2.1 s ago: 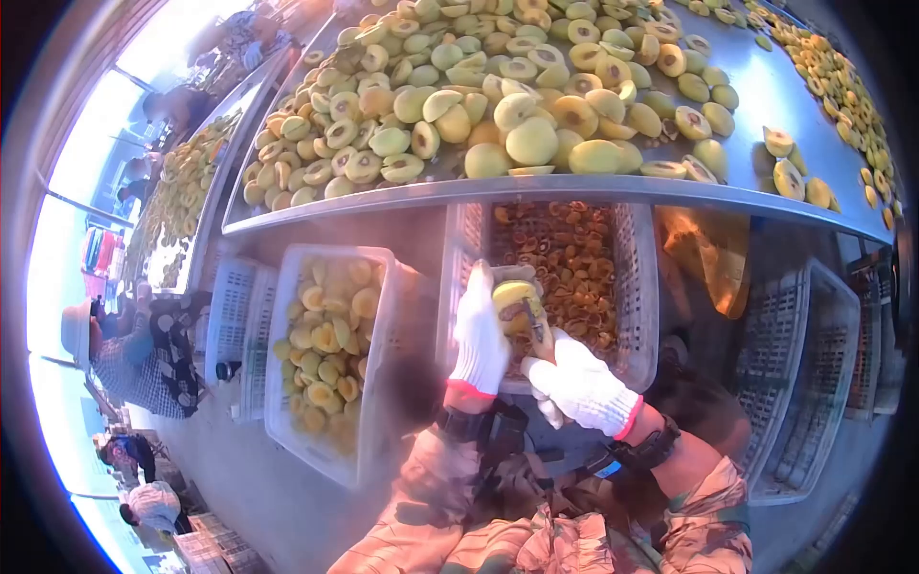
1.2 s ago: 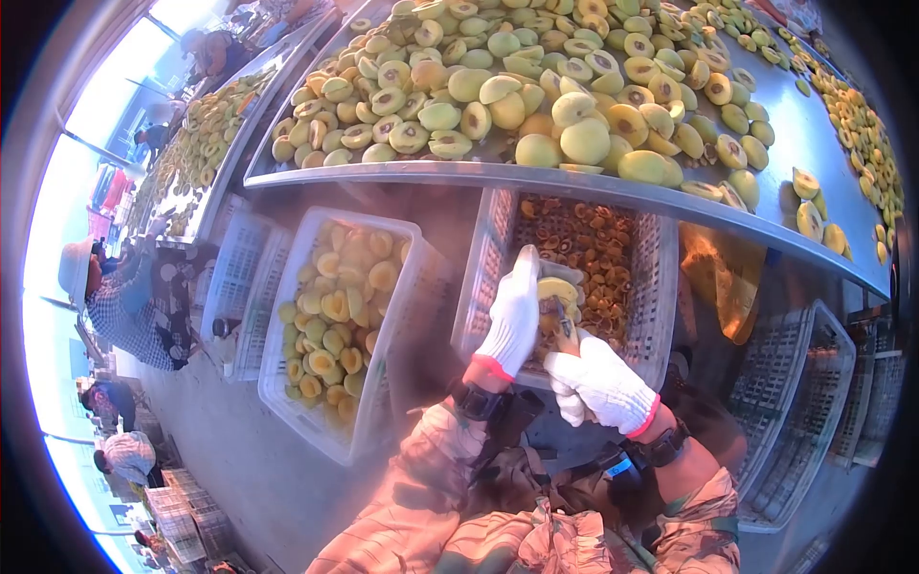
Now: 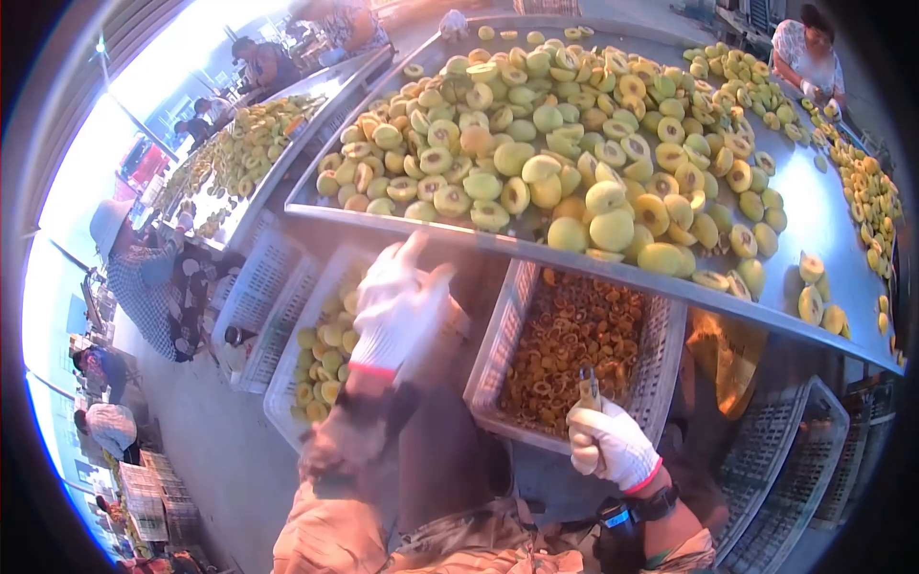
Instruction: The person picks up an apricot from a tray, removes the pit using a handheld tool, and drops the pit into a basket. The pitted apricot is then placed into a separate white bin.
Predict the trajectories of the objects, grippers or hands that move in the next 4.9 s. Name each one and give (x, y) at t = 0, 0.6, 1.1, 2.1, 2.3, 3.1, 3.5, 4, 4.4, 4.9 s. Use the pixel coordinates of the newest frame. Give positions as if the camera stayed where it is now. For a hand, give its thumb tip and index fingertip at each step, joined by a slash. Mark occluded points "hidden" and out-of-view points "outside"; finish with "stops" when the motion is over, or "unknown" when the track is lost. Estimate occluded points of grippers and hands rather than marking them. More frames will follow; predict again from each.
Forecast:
metal pitting tool with wooden handle: (589, 393) (614, 373) (587, 370) (564, 390) (588, 385) (636, 360) (599, 363) (586, 372) (584, 383) (569, 389)
yellow-green apricot half: (540, 168) (524, 190) (568, 341) (566, 359) (494, 344) hidden hidden hidden hidden hidden
yellow-green apricot half: (605, 197) (605, 197) (605, 197) (605, 197) (605, 197) (568, 220) (582, 330) (578, 341) (583, 352) (572, 362)
left hand: (445, 275)/(426, 241) (491, 171)/(529, 178) (544, 310)/(573, 305) (538, 314)/(579, 339) (461, 304)/(486, 318) (531, 191)/(574, 190) (556, 298)/(589, 301) (558, 305)/(590, 320) (574, 305)/(598, 335) (566, 309)/(583, 347)
right hand: (575, 414)/(583, 418) (597, 398)/(596, 402) (567, 399)/(581, 385) (560, 417)/(569, 426) (581, 415)/(586, 424) (616, 385)/(619, 390) (581, 386)/(590, 380) (566, 392)/(567, 387) (568, 408)/(565, 406) (564, 416)/(572, 420)

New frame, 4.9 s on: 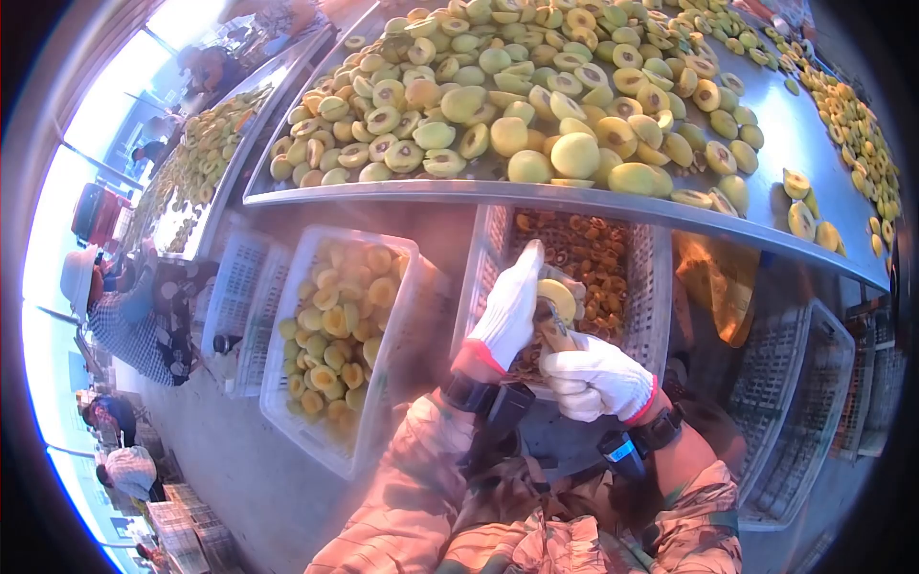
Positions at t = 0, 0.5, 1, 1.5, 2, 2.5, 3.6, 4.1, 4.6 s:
metal pitting tool with wooden handle: (554, 330) (548, 335) (590, 324) (620, 299) (579, 313) (571, 321) (566, 333) (569, 325) (581, 337)
yellow-green apricot half: (528, 168) (528, 168) (528, 168) (520, 142) (544, 282) (556, 290) (567, 304) (572, 297) hidden
left hand: (537, 244)/(563, 283) (540, 254)/(569, 282) (455, 192)/(435, 167) (527, 152)/(506, 119) (512, 248)/(546, 238) (535, 256)/(562, 255) (546, 248)/(570, 279) (549, 241)/(584, 275) (366, 269)/(342, 253)
right hand: (553, 360)/(563, 364) (553, 374)/(555, 380) (578, 348)/(588, 348) (607, 327)/(611, 331) (564, 342)/(567, 336) (557, 348)/(562, 344) (552, 361)/(561, 372) (567, 355)/(581, 369) (571, 360)/(594, 367)

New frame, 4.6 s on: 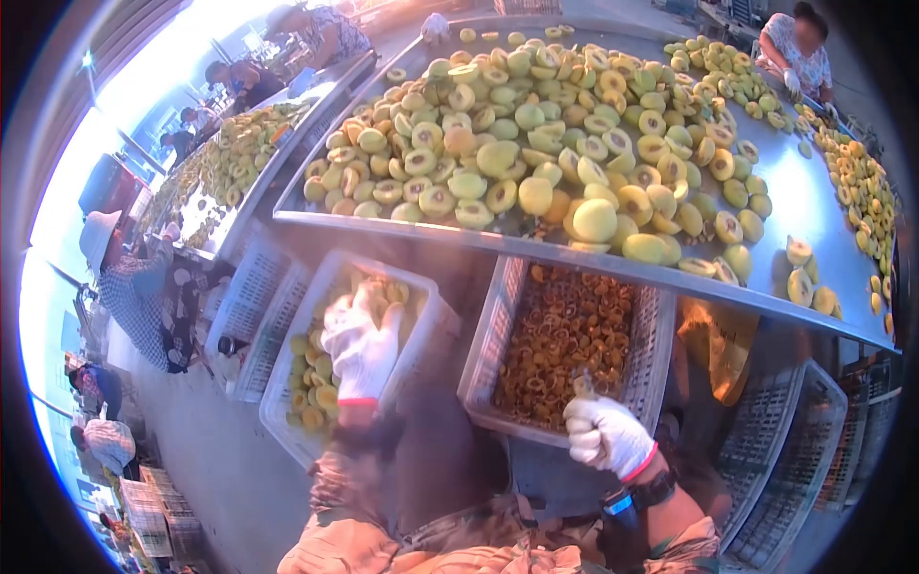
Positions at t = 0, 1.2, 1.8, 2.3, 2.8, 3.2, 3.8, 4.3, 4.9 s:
metal pitting tool with wooden handle: (583, 387) (572, 367) (566, 379) (568, 379) (560, 382) (587, 385) (654, 355) (584, 360) (574, 376)
yellow-green apricot half: (536, 195) (549, 342) (564, 339) (567, 348) (571, 345) hidden hidden hidden hidden
large yellow-green apricot half: (595, 220) (595, 220) (595, 220) (595, 220) (595, 220) (595, 220) (598, 200) (550, 336) (557, 347)
left hand: (393, 303)/(371, 285) (533, 314)/(555, 303) (546, 314)/(573, 313) (550, 298)/(581, 329) (546, 305)/(562, 340) (387, 343)/(375, 339) (612, 214)/(590, 188) (523, 297)/(566, 300) (550, 313)/(572, 323)
right hand: (572, 407)/(592, 415) (553, 394)/(556, 394) (552, 401)/(559, 390) (550, 407)/(560, 413) (555, 407)/(572, 416) (585, 404)/(585, 415) (639, 374)/(645, 385) (565, 389)/(569, 386) (559, 398)/(573, 391)

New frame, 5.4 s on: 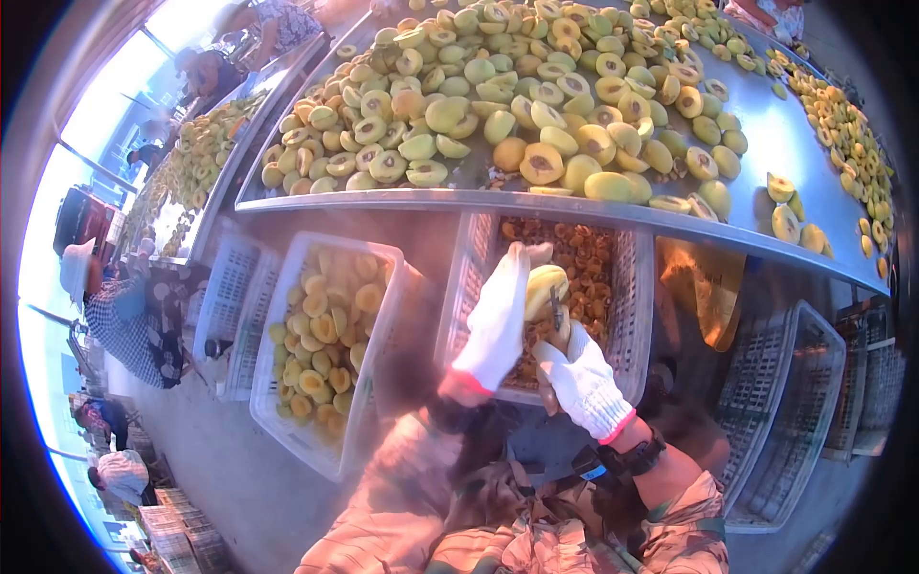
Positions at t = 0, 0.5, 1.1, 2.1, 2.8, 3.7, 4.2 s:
metal pitting tool with wooden handle: (559, 321) (546, 330) (543, 331) (534, 334) (572, 323) (547, 328) (540, 334)
yellow-green apricot half: (427, 174) (427, 174) (427, 174) (427, 174) hidden (523, 305) (533, 303)
left hand: (518, 255)/(543, 250) (525, 250)/(552, 275) (520, 243)/(553, 271) (487, 240)/(513, 265) (429, 173)/(407, 158) (486, 261)/(527, 272) (496, 264)/(532, 277)
right hand: (539, 349)/(547, 341) (526, 356)/(533, 358) (529, 359)/(530, 355) (529, 368)/(542, 377) (557, 349)/(564, 348) (534, 356)/(543, 355) (530, 361)/(547, 350)

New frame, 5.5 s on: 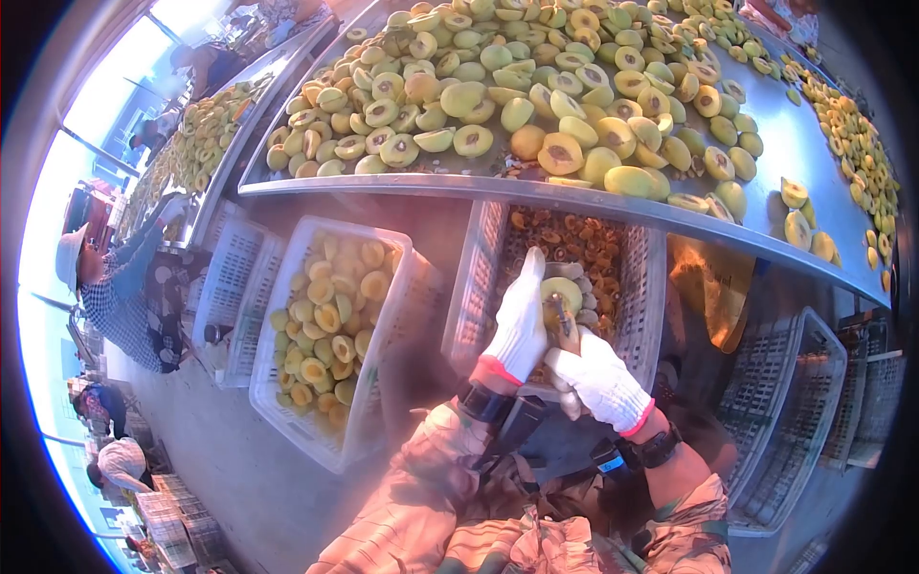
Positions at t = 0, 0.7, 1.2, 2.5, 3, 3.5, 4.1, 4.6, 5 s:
metal pitting tool with wooden handle: (566, 326) (545, 340) (568, 306) (607, 307) (614, 308) (592, 298) (561, 302) (564, 306) (560, 319)
yellow-green apricot half: (560, 298) (544, 311) (538, 299) hidden hidden hidden hidden hidden hidden
yellow-green apricot half: (434, 141) (434, 141) (434, 141) (434, 141) (437, 146) (442, 153) (526, 283) (536, 280) (544, 281)
left hand: (531, 250)/(573, 271) (529, 262)/(562, 286) (505, 257)/(542, 263) (321, 231)/(294, 226) (440, 147)/(418, 130) (426, 153)/(421, 132) (497, 249)/(523, 243) (516, 250)/(531, 246) (516, 250)/(551, 258)
right hand: (554, 356)/(560, 364) (550, 371)/(566, 378) (554, 327)/(563, 298) (583, 323)/(582, 326) (589, 324)/(589, 323) (567, 322)/(569, 309) (545, 327)/(549, 333) (551, 328)/(552, 331) (537, 344)/(554, 334)

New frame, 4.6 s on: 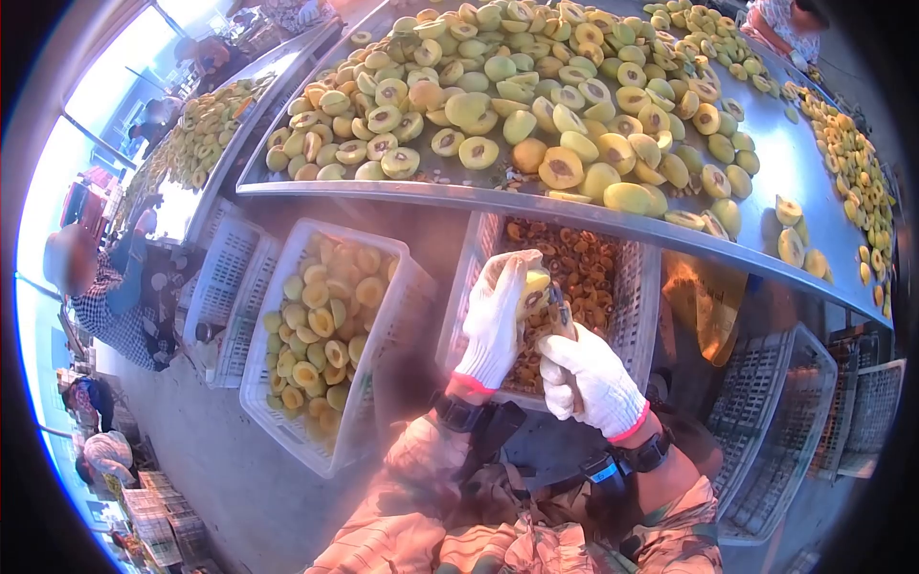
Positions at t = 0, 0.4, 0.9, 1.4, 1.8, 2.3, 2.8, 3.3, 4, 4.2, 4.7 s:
metal pitting tool with wooden handle: (561, 319) (556, 331) (555, 340) (554, 335) (555, 339) (558, 341) (558, 342) (553, 342) (584, 335) (598, 332) (595, 304)
yellow-green apricot half: (534, 293) (542, 293) (549, 306) (550, 303) (554, 306) (558, 307) (561, 311) (558, 312) hidden hidden hidden
yellow-green apricot half: (478, 152) (478, 152) (478, 152) (478, 152) (478, 152) (478, 152) (478, 152) (478, 152) (478, 152) (492, 154) (558, 254)
left hand: (516, 263)/(531, 258) (516, 262)/(550, 271) (523, 261)/(561, 283) (524, 263)/(556, 287) (532, 267)/(555, 287) (535, 269)/(564, 283) (546, 258)/(554, 292) (540, 257)/(583, 293) (471, 155)/(449, 141) (492, 160)/(477, 140) (534, 226)/(554, 218)
right hand: (548, 340)/(549, 343) (534, 355)/(550, 346) (538, 369)/(540, 369) (541, 357)/(547, 366) (541, 369)/(551, 382) (550, 372)/(549, 375) (545, 372)/(551, 380) (540, 371)/(549, 381) (571, 363)/(577, 369) (583, 356)/(589, 359) (575, 336)/(579, 337)

